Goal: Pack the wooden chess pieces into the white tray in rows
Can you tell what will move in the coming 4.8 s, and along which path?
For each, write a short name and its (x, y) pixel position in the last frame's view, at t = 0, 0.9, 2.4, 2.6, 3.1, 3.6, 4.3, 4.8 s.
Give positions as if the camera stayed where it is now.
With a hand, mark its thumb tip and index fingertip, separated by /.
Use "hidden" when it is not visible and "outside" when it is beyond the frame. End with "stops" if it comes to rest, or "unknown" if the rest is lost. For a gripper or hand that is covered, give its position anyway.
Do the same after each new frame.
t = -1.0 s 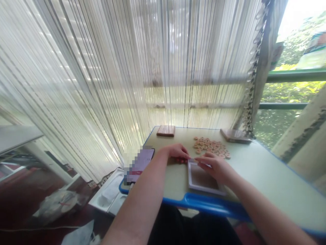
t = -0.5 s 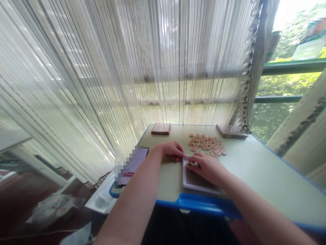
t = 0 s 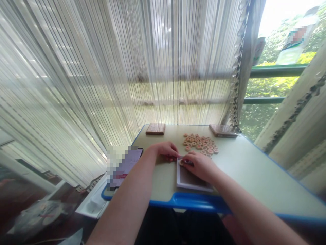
round wooden chess piece: hidden hidden hidden hidden (207, 146) (208, 143) (193, 165) (192, 166)
left hand: (182, 157)/(179, 159) (180, 158)/(178, 158) (184, 157)/(182, 158) (187, 156)/(184, 157) stops
right hand: (185, 164)/(182, 161) (183, 162)/(184, 162) (208, 143)/(207, 142) (207, 148)/(206, 148) (204, 148)/(205, 146) (204, 147)/(204, 145) (196, 168)/(191, 164) (196, 167)/(192, 165)

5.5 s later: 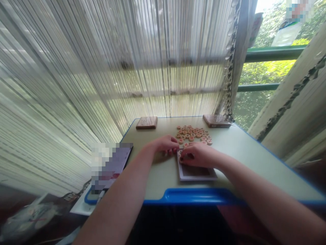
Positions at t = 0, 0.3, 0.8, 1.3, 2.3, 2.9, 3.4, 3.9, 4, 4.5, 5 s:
left hand: (179, 149)/(178, 152) (179, 149)/(178, 152) (178, 150)/(178, 152) (180, 147)/(178, 150) (183, 116)/(182, 117) (188, 125)/(187, 125) (185, 126)/(185, 125) (182, 126)/(187, 124) (182, 127)/(187, 124) (187, 129)/(188, 125) (187, 130)/(189, 125)
right hand: (185, 162)/(183, 160) (188, 159)/(182, 155) (187, 154)/(183, 154) (196, 138)/(193, 136) (203, 128)/(200, 127) (212, 127)/(210, 130) (205, 131)/(204, 131) (209, 130)/(207, 131) (211, 130)/(208, 132) (209, 136)/(207, 136) (207, 139)/(207, 138)

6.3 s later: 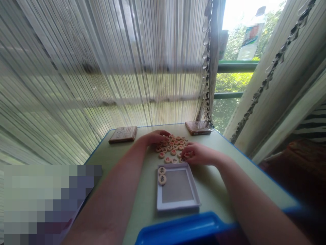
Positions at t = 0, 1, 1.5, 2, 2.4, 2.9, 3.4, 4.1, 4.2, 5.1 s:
round wooden chess piece: (182, 157) (184, 154) (175, 178) (176, 182) (165, 173) (161, 172) stops
left hand: (170, 141)/(171, 137) (171, 136)/(170, 135) (161, 131)/(160, 136) (158, 154)/(153, 146) (163, 162)/(163, 164) (159, 168)/(165, 160) (160, 166)/(165, 159) (158, 166)/(165, 161) (157, 166)/(165, 162) (154, 166)/(164, 161)
right hand: (187, 161)/(181, 157) (186, 157)/(185, 154) (178, 182)/(182, 176) (178, 187)/(175, 181) (167, 178)/(167, 172) (162, 176)/(159, 170) (166, 176)/(159, 173) (170, 173)/(166, 171) (170, 173)/(167, 170) (171, 167)/(169, 167)

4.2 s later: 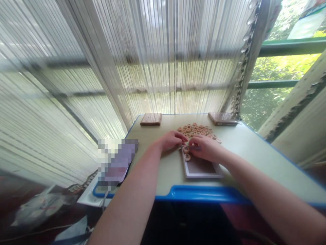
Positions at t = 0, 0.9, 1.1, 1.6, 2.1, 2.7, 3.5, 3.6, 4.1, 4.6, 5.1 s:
round wooden chess piece: hidden hidden hidden hidden hidden hidden hidden hidden hidden (213, 134) (200, 150)
left hand: (182, 144)/(189, 142) (179, 144)/(188, 141) (181, 143)/(187, 141) (179, 140)/(184, 139) (180, 123)/(182, 126) (198, 123)/(197, 121) (193, 122)/(188, 123) (192, 122)/(188, 123) (189, 121)/(187, 122) (195, 122)/(190, 123) (190, 120)/(189, 121)
right hand: (193, 150)/(191, 148) (195, 146)/(193, 146) (194, 146)/(192, 146) (211, 130)/(215, 127) (209, 129)/(208, 127) (209, 128)/(207, 124) (211, 128)/(209, 126) (211, 128)/(209, 126) (212, 128)/(210, 128) (212, 127)/(213, 125) (202, 152)/(197, 147)

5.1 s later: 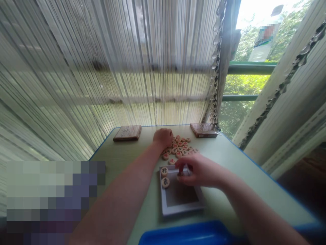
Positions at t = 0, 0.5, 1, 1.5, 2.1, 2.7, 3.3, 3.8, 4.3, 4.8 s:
round wooden chess piece: (180, 175) (179, 184) (180, 194) (171, 192) (166, 194) (166, 191) (170, 186) stops
left hand: (171, 134)/(171, 135) (167, 130)/(170, 131) (154, 152)/(158, 150) (160, 150)/(165, 150) (161, 150)/(165, 151) (161, 150)/(164, 151) (159, 153)/(156, 159) (161, 156)/(162, 159) stops
right hand: (182, 178)/(177, 171) (183, 183)/(174, 175) (182, 187)/(180, 186) (177, 190)/(173, 185) (172, 186)/(165, 186) (176, 179)/(169, 178) (182, 169)/(178, 166) (188, 165)/(180, 164) (176, 154)/(173, 150) (196, 145)/(193, 142)

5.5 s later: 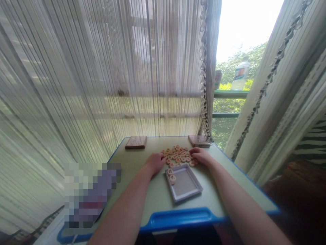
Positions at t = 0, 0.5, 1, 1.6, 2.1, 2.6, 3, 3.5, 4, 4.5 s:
round wooden chess piece: hidden hidden hidden (187, 159) (188, 157) (178, 187) (177, 186) stops
left hand: (165, 159)/(164, 162) (164, 159)/(164, 162) (165, 159)/(164, 162) (165, 159)/(164, 161) (166, 158)/(165, 162) (168, 159)/(165, 164) (171, 161)/(167, 166) (172, 157)/(168, 165) (171, 157)/(168, 165) (169, 158)/(167, 164)
right hand: (194, 156)/(189, 153) (181, 161)/(180, 163) (182, 162)/(183, 163) (184, 163)/(183, 160) (186, 161)/(186, 159) (184, 192)/(180, 187) (183, 189)/(186, 187) (181, 187)/(185, 183) (181, 181)/(184, 179) (179, 172)/(181, 172)

